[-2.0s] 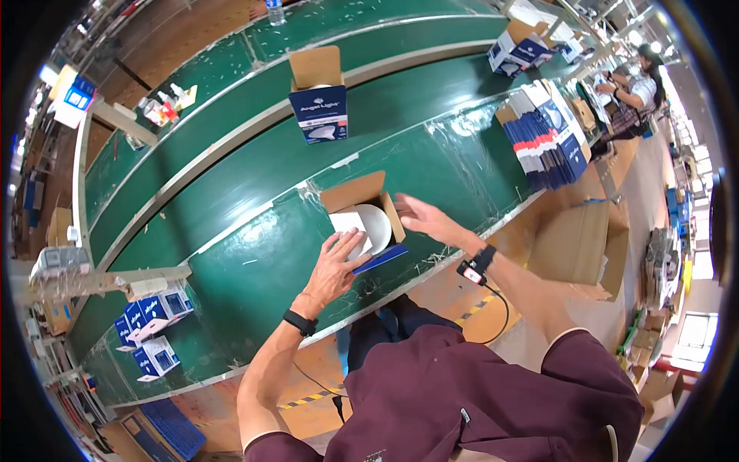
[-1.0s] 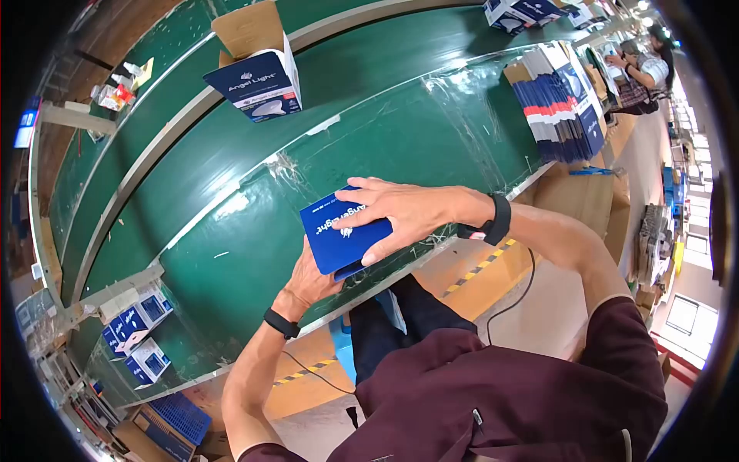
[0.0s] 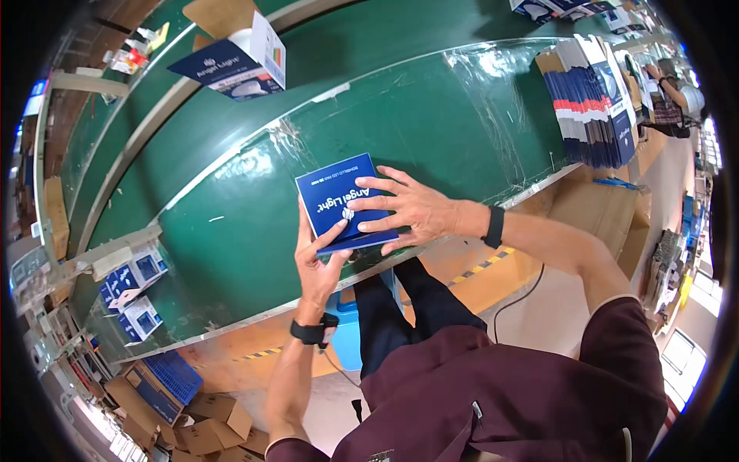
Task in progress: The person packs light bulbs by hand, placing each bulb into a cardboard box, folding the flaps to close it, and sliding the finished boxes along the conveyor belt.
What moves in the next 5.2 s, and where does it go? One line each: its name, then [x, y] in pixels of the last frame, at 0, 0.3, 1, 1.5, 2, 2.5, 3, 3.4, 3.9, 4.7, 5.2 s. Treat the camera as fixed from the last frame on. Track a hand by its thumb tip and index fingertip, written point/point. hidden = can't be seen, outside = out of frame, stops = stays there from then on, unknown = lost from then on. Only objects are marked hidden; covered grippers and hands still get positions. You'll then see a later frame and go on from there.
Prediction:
blue and white Angel Light bulb box: [345, 208] [343, 202] [343, 192] [219, 307] [144, 310] stops
blue and white Angel Light bulb box: [237, 58] [237, 58] [237, 58] [237, 58] [243, 73] [355, 149] [348, 136] [338, 142] [354, 146] [326, 154] [313, 147]
left hand: [348, 245]/[344, 223] [334, 221]/[310, 203] [313, 205]/[281, 197] [234, 306]/[188, 313] [149, 309]/[122, 315] [137, 315]/[114, 331] [347, 168]/[331, 176] [352, 154]/[361, 167] [363, 176]/[361, 175] [387, 186]/[388, 179] [381, 205]/[390, 193]
right hand: [387, 254]/[363, 230] [359, 209]/[376, 166] [352, 197]/[356, 165] [244, 283]/[257, 272] [156, 129]/[125, 102] [280, 93]/[261, 105] [381, 203]/[355, 133] [381, 181]/[375, 148] [369, 185]/[375, 144] [380, 231]/[380, 155] [373, 208]/[368, 154]

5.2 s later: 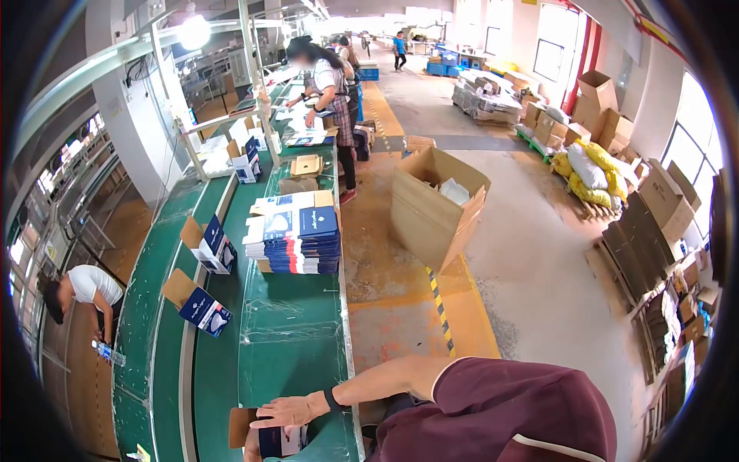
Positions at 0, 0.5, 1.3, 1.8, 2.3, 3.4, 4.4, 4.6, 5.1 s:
blue and white Angel Light bulb box: [275, 437] [272, 436] [271, 431] [272, 433] [283, 433] [278, 440] [276, 433] [278, 432] [289, 415]
left hand: [276, 431]/[276, 424] outside [308, 447]/[293, 447] [299, 451]/[292, 444] [313, 451]/[308, 441] [306, 453]/[287, 450] [288, 442]/[281, 442] [291, 443]/[287, 442] [284, 420]/[264, 439]
right hand: [287, 433]/[250, 425] [264, 444]/[252, 437] [300, 438]/[293, 433] [301, 435]/[290, 431] [297, 431]/[283, 415] [301, 438]/[291, 440] [292, 425]/[282, 412] [286, 423]/[279, 415] [289, 398]/[289, 417]

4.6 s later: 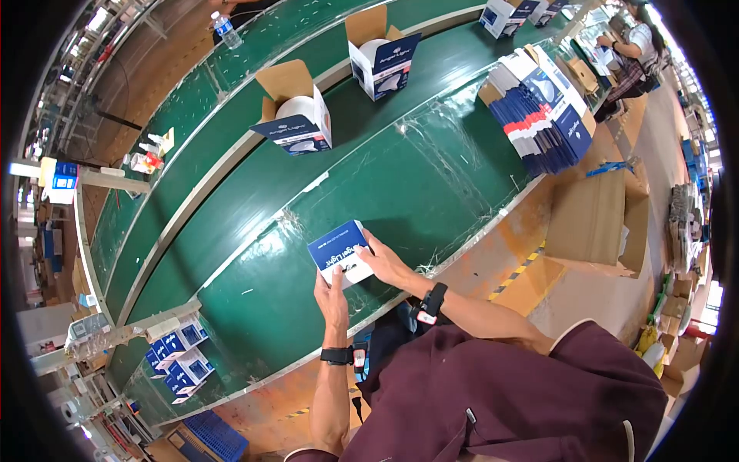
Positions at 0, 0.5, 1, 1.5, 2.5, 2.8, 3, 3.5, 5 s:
blue and white Angel Light bulb box: [343, 254] [359, 247] [301, 312] [259, 358] [200, 365] stops
blue and white Angel Light bulb box: [296, 117] [296, 117] [296, 117] [296, 117] [290, 213] [344, 254] [358, 259] stops
left hand: [337, 269]/[333, 260] [359, 243]/[317, 241] unknown
right hand: [358, 249]/[357, 231] [392, 233]/[362, 240] unknown

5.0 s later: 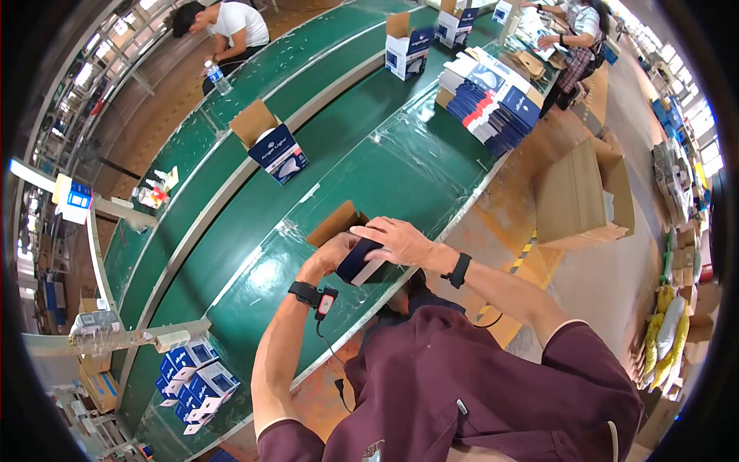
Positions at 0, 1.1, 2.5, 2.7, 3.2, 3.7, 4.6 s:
left hand: [371, 259]/[371, 255] [236, 260]/[226, 244] [364, 293]/[357, 292] [369, 298]/[370, 279] [368, 291]/[369, 264] [370, 288]/[366, 268] [366, 288]/[354, 271]
right hand: [370, 259]/[355, 230] [363, 244]/[355, 228] [399, 239]/[391, 225] [374, 255]/[370, 233] [357, 203]/[346, 208] [379, 276]/[347, 259] [387, 278]/[368, 256]

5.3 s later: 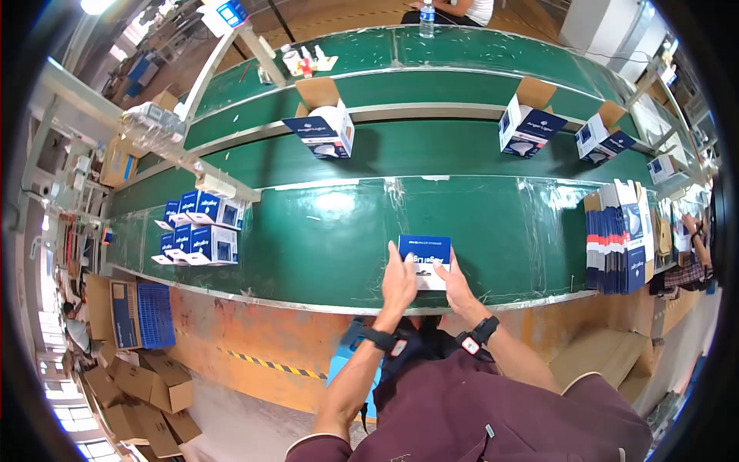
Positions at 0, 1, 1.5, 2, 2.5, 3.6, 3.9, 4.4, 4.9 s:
blue and white Angel Light bulb box: [425, 261] [201, 303] [181, 269] stops
blue and white Angel Light bulb box: [323, 127] [323, 127] [323, 127] [331, 152] [416, 232] [410, 231] [414, 232] [414, 231] [406, 231]
left hand: [413, 259]/[392, 247] [207, 300]/[176, 296] [183, 271]/[159, 256] [179, 277]/[158, 284] [376, 268]/[377, 226] [413, 235]/[420, 239] [420, 249]/[426, 249] [351, 174]/[336, 137] [418, 274]/[415, 248]
right hand: [436, 260]/[443, 243] [351, 224]/[354, 231] [286, 151]/[270, 121] [327, 141]/[314, 143] [390, 197]/[378, 193] [434, 253]/[436, 217] [436, 255]/[441, 219] [434, 227]/[433, 210] [425, 277]/[436, 249]

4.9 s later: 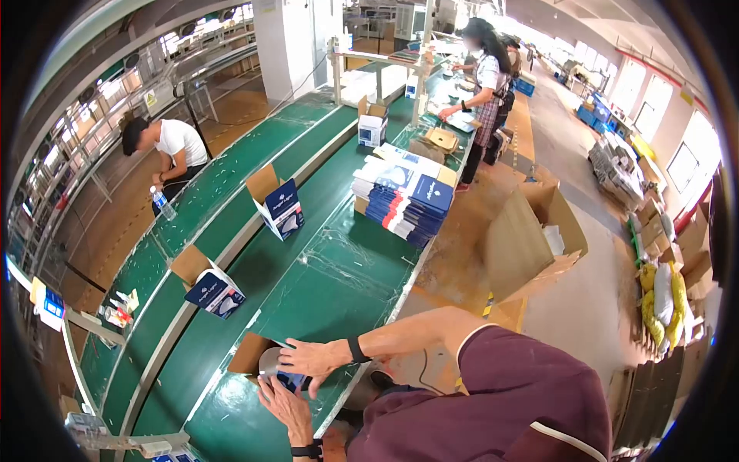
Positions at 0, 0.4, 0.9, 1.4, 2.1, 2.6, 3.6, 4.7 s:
blue and white Angel Light bulb box: [277, 367] [271, 362] [274, 367] [287, 365] [298, 374] [296, 369] [295, 370] [259, 433]
left hand: [298, 387]/[275, 377] [303, 386]/[292, 384] [295, 390]/[291, 388] [300, 394]/[290, 382] [300, 395]/[292, 382] [299, 396]/[286, 381] [298, 390]/[279, 385] [269, 436]/[232, 452]
right hand: [300, 385]/[286, 365] [307, 376]/[305, 374] [308, 373]/[306, 372] [296, 375]/[281, 357] [300, 388]/[272, 377] [290, 380]/[272, 374] [303, 374]/[287, 356] [249, 416]/[259, 432]

